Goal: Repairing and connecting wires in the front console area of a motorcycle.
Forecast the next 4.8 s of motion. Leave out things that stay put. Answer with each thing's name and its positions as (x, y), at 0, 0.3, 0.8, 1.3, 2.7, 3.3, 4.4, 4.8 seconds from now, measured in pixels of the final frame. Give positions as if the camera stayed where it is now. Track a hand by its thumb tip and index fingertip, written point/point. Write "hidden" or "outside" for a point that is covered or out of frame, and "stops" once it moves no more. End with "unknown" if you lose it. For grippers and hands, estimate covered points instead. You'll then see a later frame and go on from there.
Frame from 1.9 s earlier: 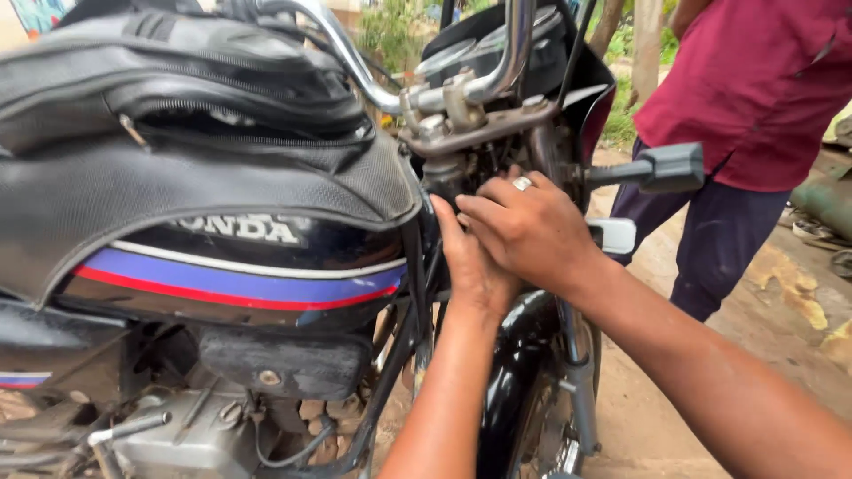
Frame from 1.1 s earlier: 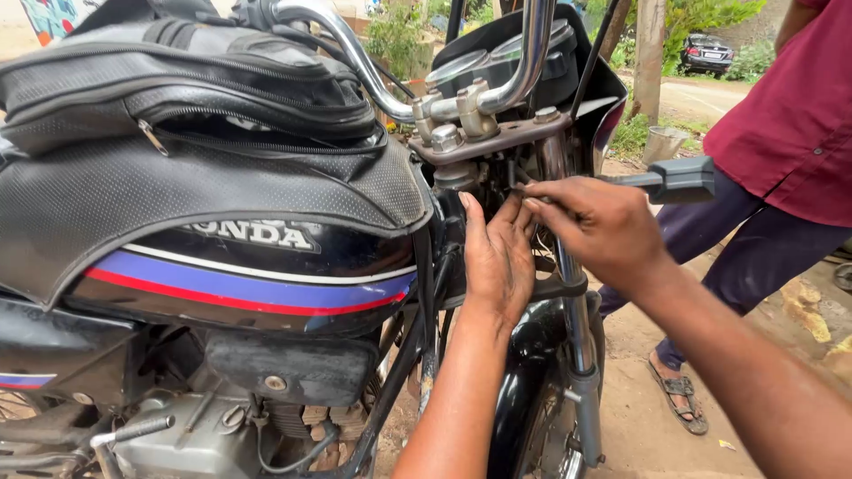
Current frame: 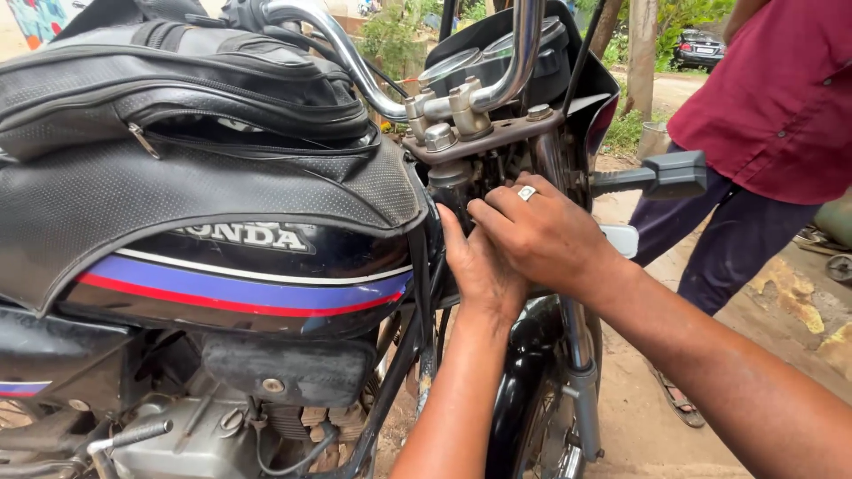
right hand: (492, 232)/(476, 206) (485, 243)/(466, 213) (478, 231)/(474, 217) (545, 222)/(538, 199) (486, 233)/(479, 206) (456, 230)/(457, 211) (514, 205)/(515, 188) (491, 225)/(490, 205)

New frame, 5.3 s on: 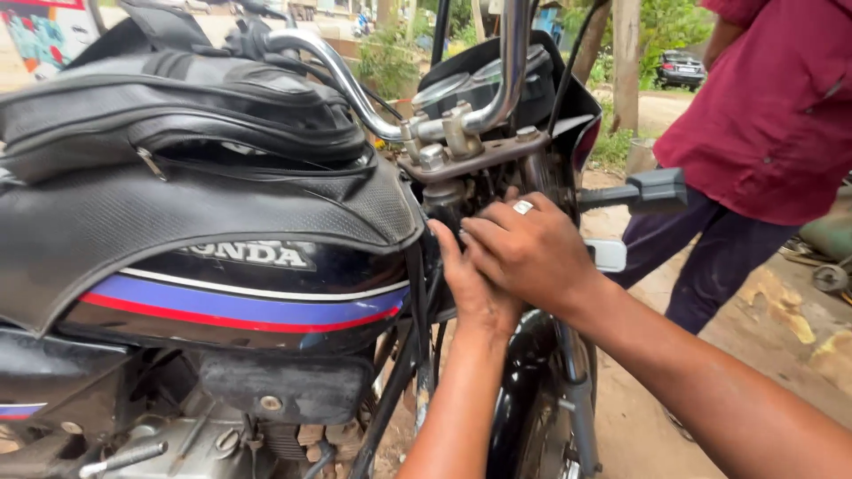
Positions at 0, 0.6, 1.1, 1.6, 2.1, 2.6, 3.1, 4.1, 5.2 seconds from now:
small dark metal hex key: (511, 202) (518, 204) (510, 200) hidden hidden hidden (491, 196) hidden (496, 223)
left hand: (428, 219)/(503, 192) (436, 225)/(514, 196) (451, 213)/(505, 194) (441, 215)/(518, 193) (421, 225)/(495, 192) (421, 225)/(495, 197) (433, 217)/(514, 192) (429, 226)/(508, 196) (421, 221)/(503, 193)
right hand: (469, 239)/(467, 221) (540, 218)/(561, 217) (538, 215)/(528, 197) (500, 204)/(504, 192) (467, 242)/(449, 211) (460, 236)/(473, 235) (521, 223)/(510, 200) (482, 229)/(478, 210) (479, 218)/(496, 219)

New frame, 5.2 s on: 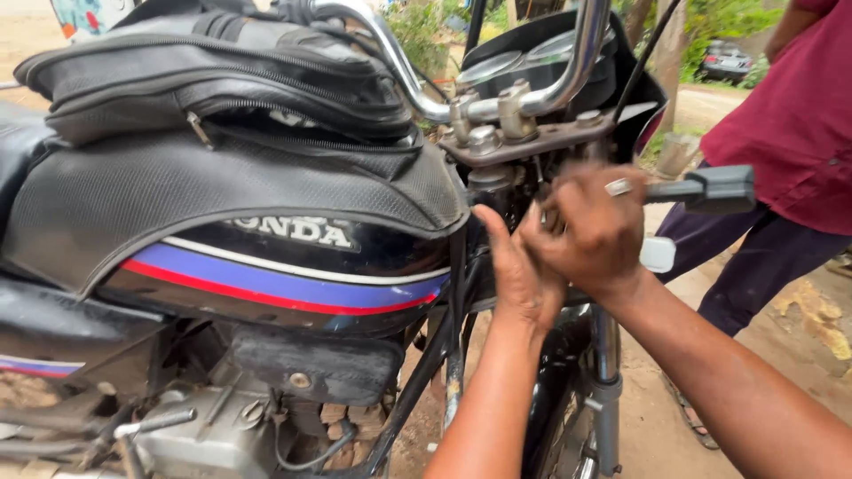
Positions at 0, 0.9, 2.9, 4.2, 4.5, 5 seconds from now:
white wire connector with wires: hidden hidden (568, 331) (557, 287) (639, 261) (605, 281)
motorcycle handlebar and front fork assembly: (532, 138) (556, 154) (520, 143) (520, 143) (520, 143) (532, 140)
left hand: (468, 213)/(555, 188) (480, 222)/(570, 198) (593, 214)/(571, 196) (564, 220)/(542, 208) (563, 249)/(600, 214) (565, 265)/(579, 243)
right hand: (530, 213)/(550, 215) (571, 206)/(618, 158) (646, 467)/(636, 464) (551, 284)/(556, 275) (615, 250)/(609, 243) (576, 270)/(574, 262)

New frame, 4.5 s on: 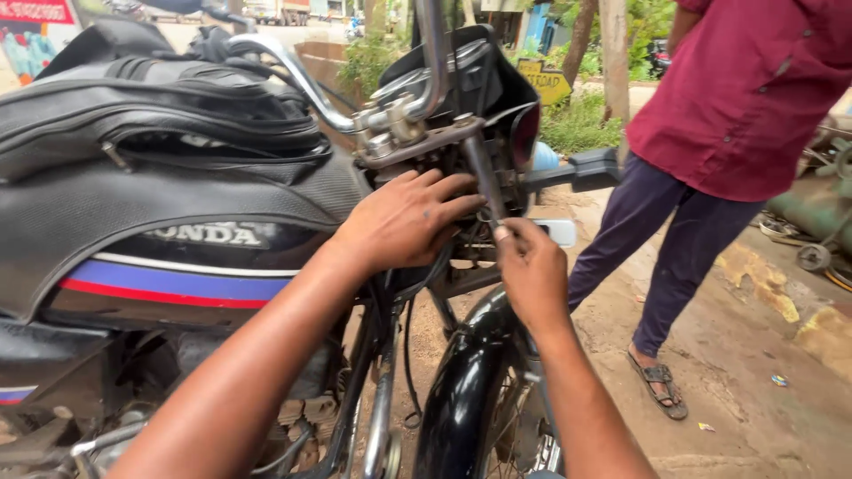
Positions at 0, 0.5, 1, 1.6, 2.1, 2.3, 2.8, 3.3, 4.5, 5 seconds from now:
white wire connector with wires: (502, 234) (495, 257) (531, 270) (539, 188) (506, 185) (504, 192) (493, 178) hidden (533, 180) (522, 188)
left hand: (451, 231)/(478, 197) (465, 247)/(478, 227) (485, 248)/(471, 232) (485, 235)/(467, 225) (474, 231)/(470, 182) (471, 233)/(467, 184) (481, 223)/(464, 181) (486, 227)/(465, 174) (494, 210)/(503, 159) (490, 209)/(492, 167)
right hand: (504, 229)/(504, 224) (484, 252)/(485, 245) (520, 238)/(497, 229) (508, 213)/(518, 178) (498, 201)/(487, 175) (493, 200)/(486, 178) (526, 178)/(522, 131) (525, 104)/(560, 67) (534, 209)/(533, 199) (534, 222)/(524, 206)

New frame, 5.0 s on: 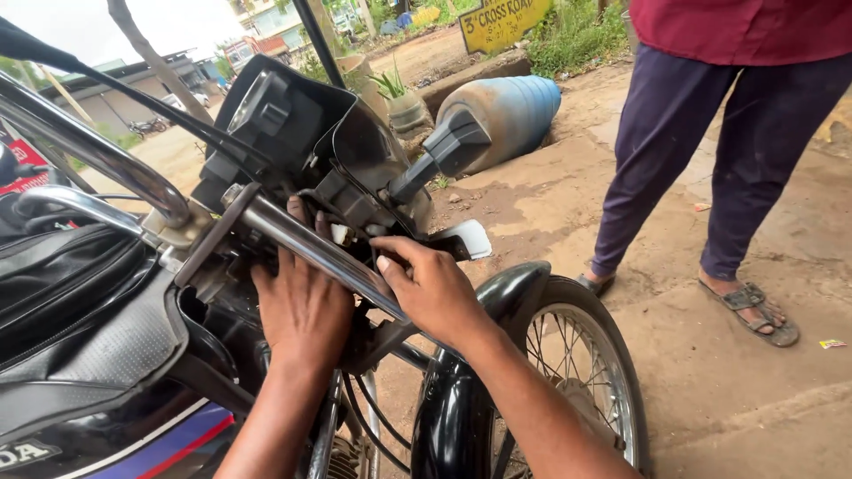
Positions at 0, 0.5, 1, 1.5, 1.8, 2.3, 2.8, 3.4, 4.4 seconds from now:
left hand: (336, 262)/(316, 213) (347, 256)/(323, 212) (350, 265)/(328, 217) (346, 269)/(332, 222) (346, 279)/(336, 223) (339, 289)/(343, 239) (340, 290)/(336, 235) (336, 281)/(334, 220) (342, 279)/(347, 228)
right hand: (381, 261)/(375, 237) (380, 255)/(380, 227) (391, 259)/(383, 241) (387, 269)/(376, 225) (381, 267)/(373, 224) (379, 258)/(373, 217) (377, 258)/(371, 221) (381, 257)/(371, 226) (390, 250)/(390, 232)

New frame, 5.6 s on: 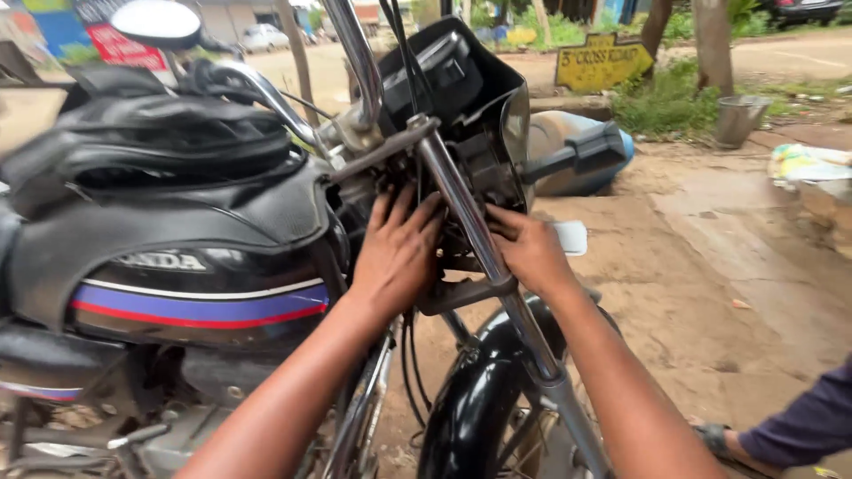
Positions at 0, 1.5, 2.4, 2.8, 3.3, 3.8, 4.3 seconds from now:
left hand: (429, 242)/(443, 209) (449, 227)/(438, 196) (448, 226)/(448, 204) (444, 225)/(447, 205) (435, 225)/(445, 201) (433, 215)/(423, 180) (432, 208)/(433, 186)
right hand: (487, 233)/(489, 204) (499, 226)/(503, 211) (495, 228)/(505, 202) (492, 227)/(509, 212) (498, 232)/(513, 218) (496, 243)/(518, 227) (498, 246)/(517, 229)

